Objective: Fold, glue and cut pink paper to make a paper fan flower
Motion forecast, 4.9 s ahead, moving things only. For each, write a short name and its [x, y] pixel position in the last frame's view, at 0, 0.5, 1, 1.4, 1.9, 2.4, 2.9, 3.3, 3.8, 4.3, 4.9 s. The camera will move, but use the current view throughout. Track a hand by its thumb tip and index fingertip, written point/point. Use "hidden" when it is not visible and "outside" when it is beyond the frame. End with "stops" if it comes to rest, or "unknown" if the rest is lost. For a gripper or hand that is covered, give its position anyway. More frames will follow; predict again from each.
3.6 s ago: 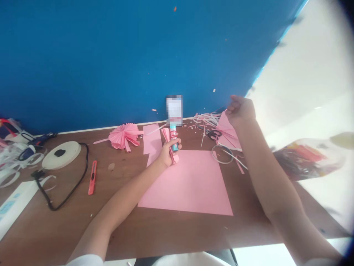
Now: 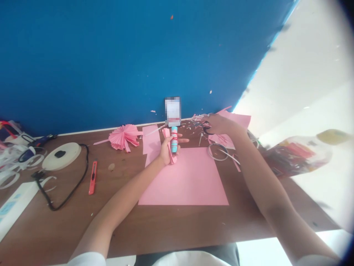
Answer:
black-handled scissors: [205, 127] [200, 126] [185, 131] [188, 128] [193, 126] [183, 122] stops
right hand: [207, 130]/[200, 122] [200, 129]/[197, 118] [186, 138]/[180, 130] [188, 135]/[184, 128] [190, 132]/[189, 125] [180, 133]/[181, 121] [179, 133]/[180, 122] [180, 133]/[181, 121] [181, 133]/[181, 122] [179, 129]/[182, 118] [178, 127]/[182, 117]

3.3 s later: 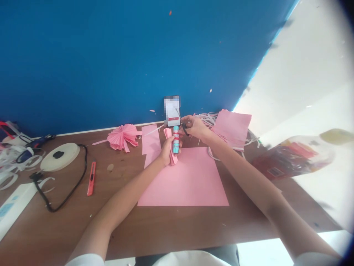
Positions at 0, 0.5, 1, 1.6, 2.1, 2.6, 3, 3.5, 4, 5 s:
black-handled scissors: [183, 122] [182, 122] [182, 121] [181, 121] [205, 105] [193, 115] [201, 130] [191, 136] stops
right hand: [180, 133]/[181, 121] [180, 133]/[181, 122] [178, 129]/[181, 118] [178, 127]/[182, 116] [198, 112]/[203, 106] [190, 121]/[191, 119] [206, 131]/[201, 130] [200, 138]/[194, 138] [199, 138]/[197, 141] [205, 136]/[193, 139]

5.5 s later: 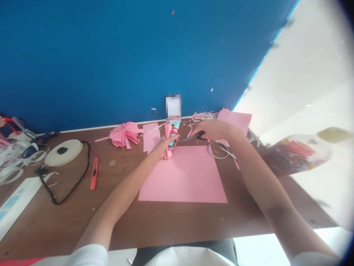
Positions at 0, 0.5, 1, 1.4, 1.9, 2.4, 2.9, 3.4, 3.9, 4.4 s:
turquoise and red glue stick: [174, 134] [171, 133] [167, 132] stops
black-handled scissors: [191, 137] [190, 138] [189, 139] [184, 138] stops
left hand: [178, 136]/[179, 136] [177, 139]/[176, 137] [174, 137]/[172, 136] [170, 132]/[171, 136] [176, 136]/[175, 136] [178, 138]/[174, 139] [176, 140]/[173, 140] [175, 138]/[170, 139] stops

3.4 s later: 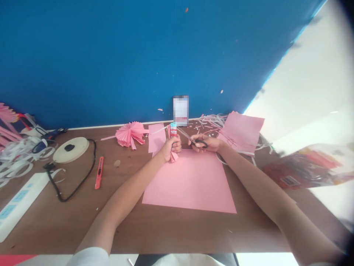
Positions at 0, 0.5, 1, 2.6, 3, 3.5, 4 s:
pleated pink paper strip: [171, 146] [171, 145] [171, 146] [173, 143] [183, 144] [193, 127] [196, 138]
turquoise and red glue stick: [174, 135] [173, 134] [173, 134] [177, 135] [189, 136] hidden hidden
black-handled scissors: [192, 140] [192, 139] [192, 141] [217, 105] [231, 93] [223, 99] [210, 111]
left hand: [182, 140]/[177, 141] [180, 139]/[176, 140] [180, 139]/[175, 141] [178, 133]/[180, 136] [193, 135]/[192, 135] [204, 119]/[203, 119] [211, 137]/[206, 132]
right hand: [196, 145]/[189, 144] [197, 144]/[190, 144] [196, 146]/[189, 146] [212, 111]/[210, 109] [224, 102]/[224, 98] [217, 105]/[218, 103] [208, 110]/[207, 110]

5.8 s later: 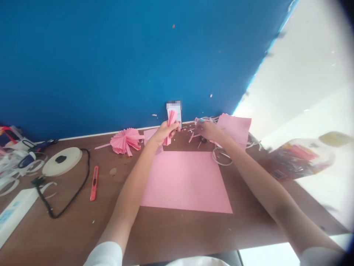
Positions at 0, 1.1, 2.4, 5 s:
pleated pink paper strip: [170, 127] [183, 143] [175, 134] [179, 131]
left hand: [181, 124]/[179, 126] [195, 143]/[187, 147] [178, 125]/[182, 135] [178, 129]/[186, 133]
right hand: [197, 130]/[194, 130] [192, 124]/[193, 128] [189, 132]/[192, 136] [191, 137]/[194, 140]

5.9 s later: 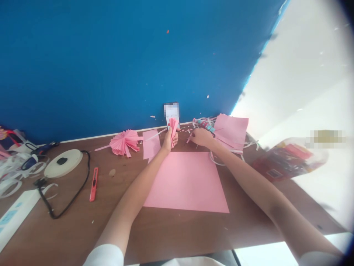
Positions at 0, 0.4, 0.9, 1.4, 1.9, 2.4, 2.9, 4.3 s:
left hand: [172, 127]/[180, 130] [175, 130]/[180, 129] stops
right hand: [192, 137]/[194, 137] [198, 126]/[201, 130] [200, 123]/[203, 129] [201, 123]/[205, 129] [195, 128]/[190, 132] [204, 121]/[202, 120] [183, 138]/[181, 137] [192, 127]/[195, 133]

